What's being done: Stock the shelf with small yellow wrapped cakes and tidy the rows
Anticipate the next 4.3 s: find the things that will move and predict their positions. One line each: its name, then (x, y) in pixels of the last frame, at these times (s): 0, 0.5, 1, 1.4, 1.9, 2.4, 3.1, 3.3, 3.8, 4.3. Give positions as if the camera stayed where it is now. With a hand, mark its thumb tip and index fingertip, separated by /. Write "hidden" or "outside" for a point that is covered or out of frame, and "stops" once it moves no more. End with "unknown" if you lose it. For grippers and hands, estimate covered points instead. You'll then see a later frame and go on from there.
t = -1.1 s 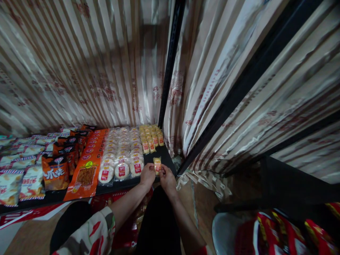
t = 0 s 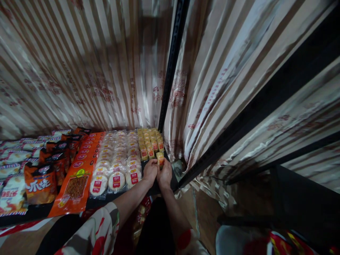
small yellow wrapped cake: (160, 159) (160, 152) (158, 149) stops
left hand: (156, 167)/(159, 161) (155, 163)/(155, 157) (156, 163)/(155, 158) (154, 164)/(157, 159) (157, 157)/(159, 154) (157, 158)/(158, 155) (159, 158)/(159, 156) (159, 161)/(160, 158) (158, 171)/(162, 165) (150, 188)/(154, 183)
right hand: (160, 166)/(162, 159) (159, 156)/(164, 150) (158, 155)/(161, 149) (159, 155)/(159, 151) (160, 158)/(159, 151) (159, 157)/(158, 151) (161, 158)/(158, 153) (161, 160)/(158, 156) (160, 169)/(158, 163) (153, 183)/(150, 177)

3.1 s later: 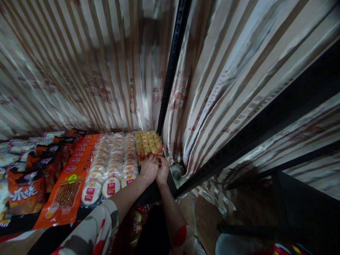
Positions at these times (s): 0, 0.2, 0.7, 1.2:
left hand: (157, 163)/(158, 161) (157, 166)/(158, 162) (156, 178)/(160, 171) (146, 196)/(152, 190)
right hand: (159, 163)/(156, 157) (160, 165)/(157, 160) (158, 175)/(156, 168) (150, 190)/(147, 184)

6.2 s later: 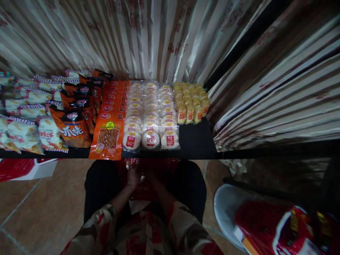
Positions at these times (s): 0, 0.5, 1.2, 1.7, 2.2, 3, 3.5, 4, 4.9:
small yellow wrapped cake: hidden (138, 170) (139, 172) (141, 174) (145, 177) (156, 182) (163, 185) (169, 183) (190, 170)

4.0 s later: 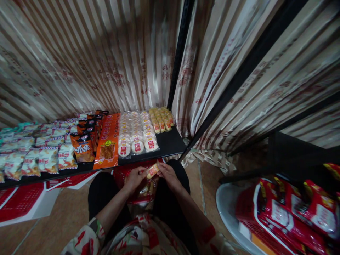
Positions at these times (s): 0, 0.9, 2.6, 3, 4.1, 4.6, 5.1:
small yellow wrapped cake: (152, 171) (164, 157) hidden (174, 125) (175, 122) (175, 119) (175, 120)
left hand: (148, 172)/(148, 173) (162, 164)/(162, 163) unknown
right hand: (157, 165)/(156, 167) (165, 155)/(165, 153) (175, 140)/(176, 133) (174, 136)/(173, 130) (175, 132)/(178, 125) (170, 134)/(168, 126) (169, 135)/(167, 128)

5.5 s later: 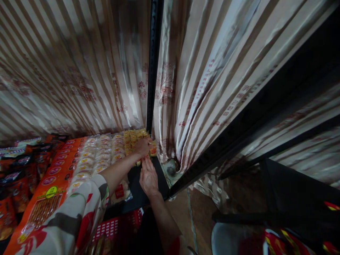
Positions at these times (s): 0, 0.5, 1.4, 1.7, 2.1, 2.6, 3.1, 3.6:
left hand: (152, 146)/(152, 142) (149, 147)/(150, 144) (148, 147)/(150, 144) (149, 148)/(152, 149) (149, 147)/(153, 147) (150, 159)/(153, 159) (145, 182)/(150, 179) (137, 204)/(142, 197)
right hand: (144, 171)/(142, 158) (145, 169)/(144, 157) (147, 163)/(149, 151) (148, 163)/(149, 152) (149, 163)/(150, 153) (148, 168)/(149, 158) (145, 183)/(145, 174) (142, 202)/(135, 196)

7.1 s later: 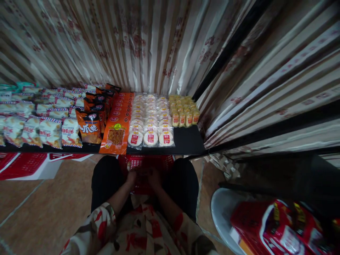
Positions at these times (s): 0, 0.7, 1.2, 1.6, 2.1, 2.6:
small yellow wrapped cake: hidden (144, 171) (148, 171) (152, 172) (159, 171) (168, 170)
right hand: (150, 171)/(147, 169) (153, 174)/(151, 172) (156, 178)/(155, 177) (161, 180)/(159, 181) (168, 176)/(165, 176) (177, 171)/(172, 169)

